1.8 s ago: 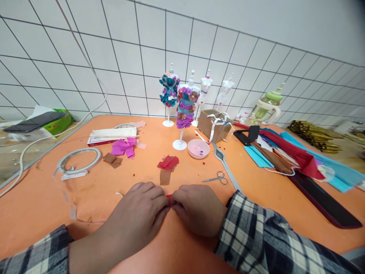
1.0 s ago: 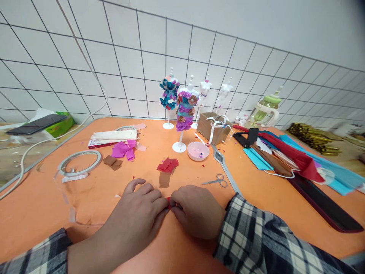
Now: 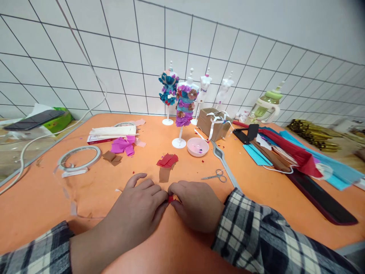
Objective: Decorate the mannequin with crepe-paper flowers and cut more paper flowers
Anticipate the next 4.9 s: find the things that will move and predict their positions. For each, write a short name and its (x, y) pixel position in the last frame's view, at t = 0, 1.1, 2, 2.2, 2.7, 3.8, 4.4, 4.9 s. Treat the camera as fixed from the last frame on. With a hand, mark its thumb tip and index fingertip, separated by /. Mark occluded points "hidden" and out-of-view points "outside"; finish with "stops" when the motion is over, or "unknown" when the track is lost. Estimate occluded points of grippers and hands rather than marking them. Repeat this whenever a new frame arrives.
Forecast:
small brown crepe-paper piece: (164, 175) (164, 175) (165, 186) (165, 188) (164, 185) (166, 188) (167, 190) hidden
left hand: (166, 198)/(165, 206) (165, 198)/(165, 207) (159, 196)/(161, 204) stops
right hand: (174, 199)/(173, 198) (172, 200)/(174, 200) (173, 197)/(167, 199) (173, 193)/(169, 193) (167, 194)/(170, 198) stops

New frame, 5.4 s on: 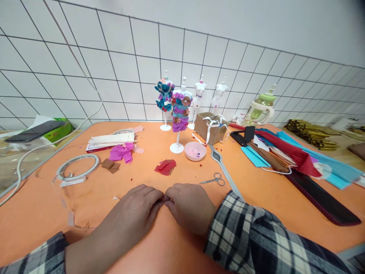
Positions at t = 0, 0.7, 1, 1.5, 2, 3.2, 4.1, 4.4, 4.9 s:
small red crepe-paper piece: hidden hidden hidden (163, 201) (165, 201) (166, 194) (163, 195) (163, 196) (160, 211)
small brown crepe-paper piece: hidden hidden hidden (159, 203) (162, 203) (162, 197) (162, 192) (167, 193) hidden
left hand: (158, 200)/(163, 206) (160, 203)/(163, 204) (160, 203)/(162, 204) (154, 201)/(158, 207) (157, 203)/(158, 211) (159, 199)/(161, 205) (157, 203)/(161, 213) (156, 199)/(160, 209) (150, 204)/(157, 212)
right hand: (166, 201)/(169, 202) (168, 201)/(170, 203) (168, 203)/(169, 203) (194, 187)/(190, 182) (219, 178)/(214, 176) (160, 205)/(167, 191) (158, 201)/(164, 200) (156, 203)/(163, 195) (159, 213)/(162, 209)

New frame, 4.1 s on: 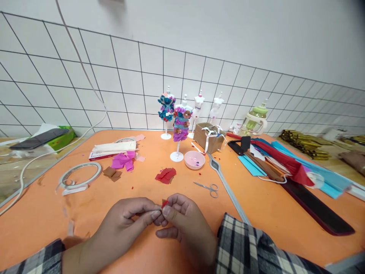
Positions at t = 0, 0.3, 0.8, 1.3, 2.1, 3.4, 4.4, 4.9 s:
small red crepe-paper piece: (165, 204) (165, 205) (162, 220) (165, 233) hidden (165, 213) (163, 221) (164, 214)
small brown crepe-paper piece: (164, 201) (169, 202) hidden hidden (166, 212) (166, 206) (167, 219) (169, 213)
left hand: (159, 212)/(162, 222) (159, 207)/(162, 218) (152, 213)/(158, 221) (157, 227)/(160, 236) (159, 217)/(156, 226) (163, 210)/(160, 217) (163, 223)/(163, 226) (156, 213)/(160, 200)
right hand: (161, 209)/(165, 209) (160, 211)/(164, 204) (162, 221)/(164, 218) (166, 226)/(165, 224) (169, 220)/(166, 222) (163, 215)/(167, 215) (159, 228)/(160, 219) (162, 221)/(168, 215)

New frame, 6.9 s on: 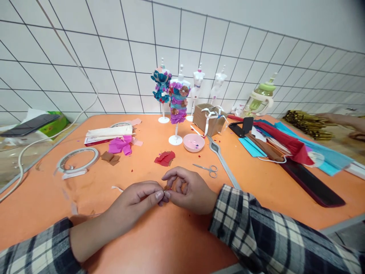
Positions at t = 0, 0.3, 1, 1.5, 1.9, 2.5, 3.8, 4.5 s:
small metal scissors: (207, 169) (207, 169) (207, 169) (207, 169) (207, 169) (207, 169) (168, 204) (172, 206)
small red crepe-paper piece: hidden hidden (165, 185) (166, 187) (165, 190) (163, 193) (160, 186) (163, 191)
left hand: (164, 193)/(160, 209) (163, 193)/(159, 206) (159, 191)/(160, 195) (157, 191)/(159, 194) (155, 196)/(164, 185) (160, 193)/(162, 198) (159, 185)/(159, 188) (160, 192)/(160, 196)
right hand: (162, 198)/(162, 181) (165, 195)/(162, 184) (166, 190)/(165, 177) (165, 197)/(164, 172) (168, 192)/(164, 171) (169, 195)/(163, 177) (165, 232)/(172, 201) (166, 231)/(169, 204)

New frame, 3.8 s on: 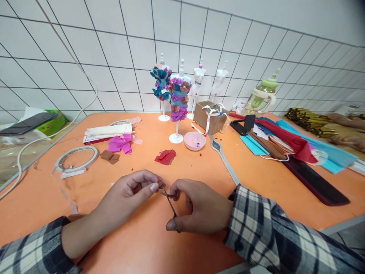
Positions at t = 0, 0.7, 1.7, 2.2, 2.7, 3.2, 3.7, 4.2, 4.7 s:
small metal scissors: (170, 203) (174, 206) (175, 208) (175, 206) (177, 200) (190, 184) (190, 190) (181, 183) (185, 185)
small red crepe-paper piece: (161, 185) (164, 190) (164, 193) (163, 194) (164, 193) (161, 186) (174, 181) (179, 188) (173, 192)
small brown crepe-paper piece: (162, 187) (164, 192) hidden hidden hidden (160, 188) (173, 186) hidden hidden
left hand: (160, 184)/(160, 187) (161, 192)/(161, 196) (160, 194)/(161, 197) (159, 196)/(160, 201) (161, 193)/(161, 197) (161, 186)/(163, 189) (155, 182)/(170, 184) (149, 177)/(181, 192) (169, 193)/(172, 189)
right hand: (167, 233)/(173, 201) (168, 231)/(170, 204) (170, 230)/(176, 210) (173, 228)/(176, 212) (173, 217)/(176, 200) (193, 196)/(189, 181) (189, 184)/(186, 178) (186, 191)/(179, 195) (174, 194)/(173, 190)

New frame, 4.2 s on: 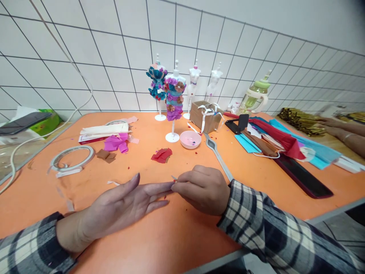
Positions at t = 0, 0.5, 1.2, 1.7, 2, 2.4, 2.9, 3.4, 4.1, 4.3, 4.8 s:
small metal scissors: (176, 180) (180, 182) (184, 184) (183, 179) (184, 178) (181, 177) (176, 187) (169, 206) (170, 210) stops
small red crepe-paper piece: (173, 183) (168, 189) (157, 177) (150, 173) (148, 173) (151, 174) (153, 176) (156, 188) (159, 192) stops
left hand: (145, 173)/(175, 187) (164, 189)/(167, 186) (156, 180)/(153, 186) (147, 176)/(147, 180) (145, 175)/(144, 180) (147, 176)/(148, 181) (150, 179)/(150, 184) (154, 191)/(153, 195) (156, 195)/(154, 201) stops
right hand: (180, 187)/(174, 191) (169, 190)/(169, 187) (193, 188)/(190, 189) (195, 181)/(192, 185) (197, 182)/(194, 185) (185, 182)/(182, 180) (178, 196)/(175, 189) (168, 241)/(169, 210) (166, 239)/(171, 212) (165, 237)/(173, 213) (165, 241)/(174, 214)

